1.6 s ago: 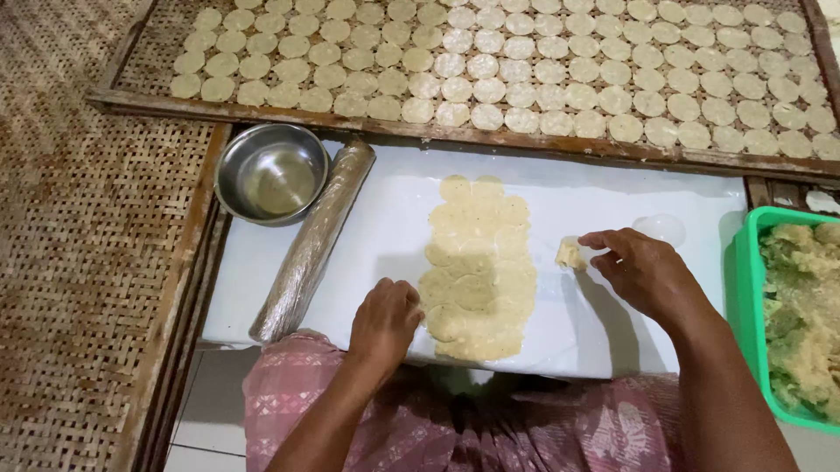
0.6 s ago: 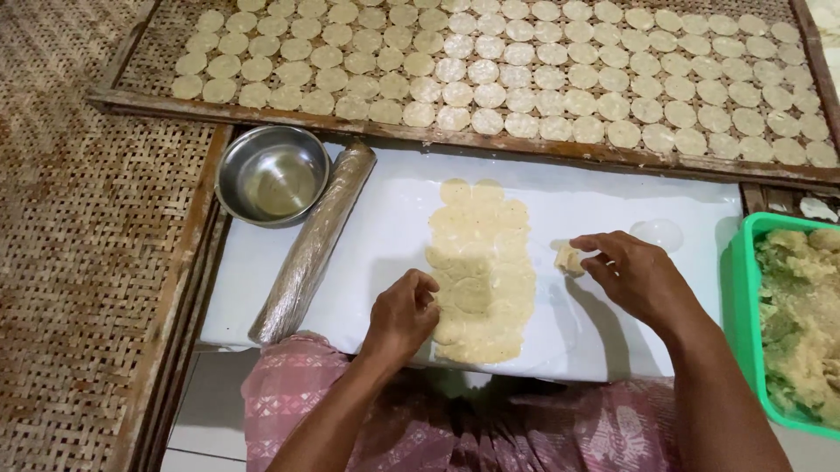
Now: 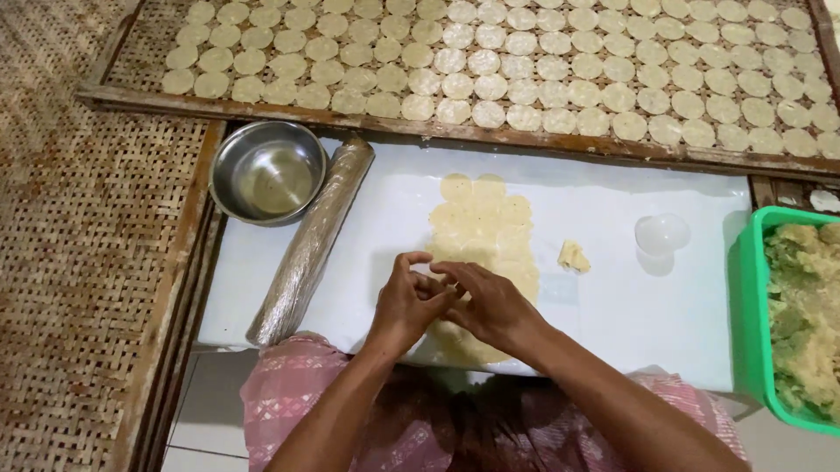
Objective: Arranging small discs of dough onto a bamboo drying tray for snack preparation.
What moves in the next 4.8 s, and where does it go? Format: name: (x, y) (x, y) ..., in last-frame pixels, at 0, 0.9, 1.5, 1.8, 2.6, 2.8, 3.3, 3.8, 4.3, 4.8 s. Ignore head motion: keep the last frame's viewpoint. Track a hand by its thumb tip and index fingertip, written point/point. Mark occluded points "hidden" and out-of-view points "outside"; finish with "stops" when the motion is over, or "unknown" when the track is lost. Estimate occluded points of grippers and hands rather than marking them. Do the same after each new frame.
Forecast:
small dough scrap: (444, 288) (607, 231) (584, 253) (584, 252) hidden hidden hidden hidden hidden hidden
left hand: (454, 294)/(431, 262) (450, 264)/(454, 252) (573, 258)/(580, 243) (571, 244)/(576, 249) (471, 222)/(491, 197) (379, 219)/(382, 173) (156, 285)/(156, 236) (401, 252)/(382, 207) (432, 252)/(426, 219) (469, 227)/(502, 225)
right hand: (447, 310)/(432, 264) (612, 236)/(592, 219) (610, 260)/(593, 256) (609, 259)/(600, 256) (583, 254)/(577, 239) (462, 223)/(444, 189) (278, 241)/(317, 229) (422, 256)/(395, 240) (478, 374)/(448, 308) (558, 216)/(546, 202)

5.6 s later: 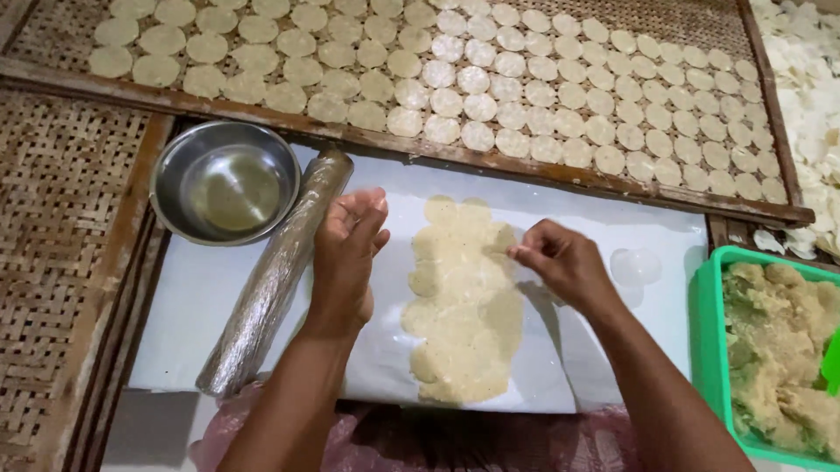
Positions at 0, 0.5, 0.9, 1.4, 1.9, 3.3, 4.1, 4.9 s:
left hand: (385, 200)/(376, 194) (381, 211)/(375, 191) (383, 214)/(379, 193) (381, 214)/(380, 193) (380, 214)/(379, 192) (391, 213)/(388, 195) stops
right hand: (516, 261)/(525, 259) (467, 281)/(430, 265) (443, 271)/(414, 265) (443, 259)/(414, 251) (434, 273)/(406, 264) (592, 283)/(579, 272) (592, 294)/(593, 287) (583, 273)/(548, 251)

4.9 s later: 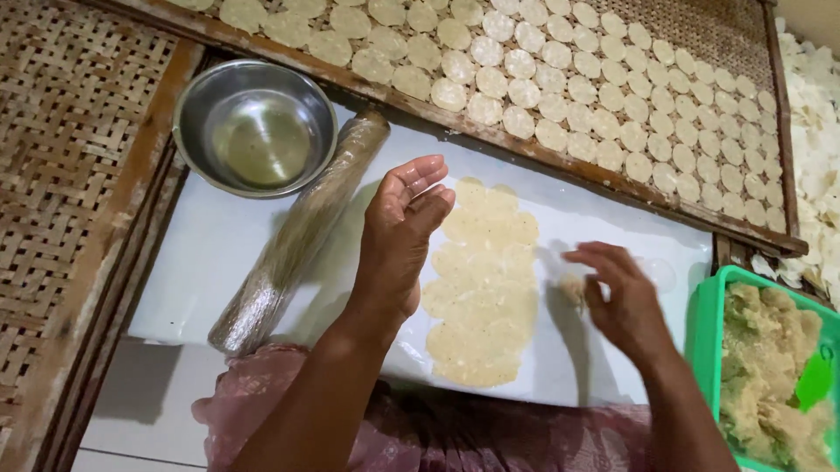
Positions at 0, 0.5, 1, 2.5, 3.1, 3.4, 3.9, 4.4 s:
left hand: (451, 192)/(435, 158) (457, 194)/(439, 162) (459, 201)/(440, 168) stops
right hand: (595, 283)/(568, 255) (487, 306)/(453, 286) (469, 289)/(459, 278) (483, 293)/(474, 290) (488, 279)/(481, 278) (486, 293)/(475, 294) (495, 300)/(494, 293) (549, 307)/(542, 292)

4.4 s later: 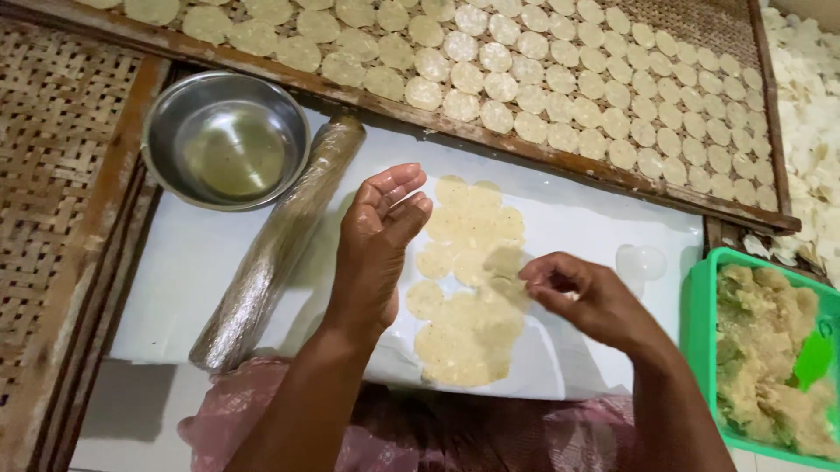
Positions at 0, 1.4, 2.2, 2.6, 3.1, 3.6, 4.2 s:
right hand: (535, 299)/(527, 284) (590, 285)/(583, 273) (531, 290)/(512, 277) (498, 302)/(476, 294) (493, 298)/(479, 299) (495, 296)/(493, 297) (528, 335)/(529, 323)

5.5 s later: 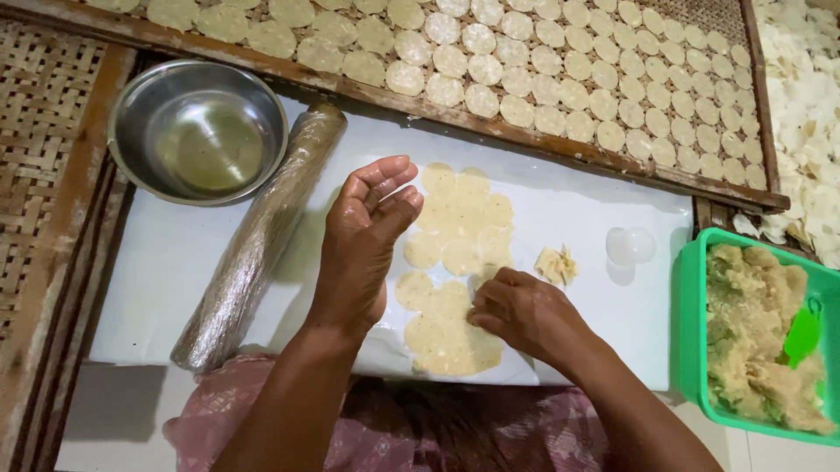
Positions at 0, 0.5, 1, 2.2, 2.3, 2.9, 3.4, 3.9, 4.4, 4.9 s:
small dough scrap: hidden hidden hidden (516, 281) (516, 280) (519, 281) (530, 300) hidden hidden hidden
right hand: (479, 321)/(484, 307) (479, 316)/(489, 310) (515, 308)/(521, 304) (526, 279)/(520, 271) (521, 282)/(522, 277) (536, 284)/(526, 271) (543, 306)/(536, 292) (531, 327)/(531, 316) (546, 327)/(522, 301) (557, 357)/(549, 346)

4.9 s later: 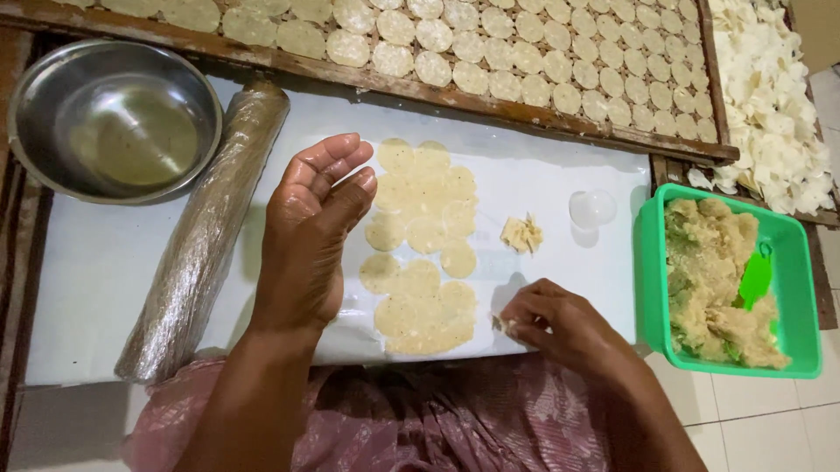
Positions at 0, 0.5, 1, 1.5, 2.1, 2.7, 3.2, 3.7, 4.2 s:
large ragged dough offcut: (448, 330) (448, 330) (448, 330) (448, 330) (430, 322) (446, 329) (456, 327) (512, 328) (548, 219)
right hand: (517, 331)/(509, 321) (536, 243)/(542, 231) (549, 233)/(539, 230) (456, 328)/(457, 322) (424, 334)/(414, 306) (457, 335)/(449, 330) (479, 327)/(467, 317) (546, 319)/(536, 304) (573, 236)/(584, 207)

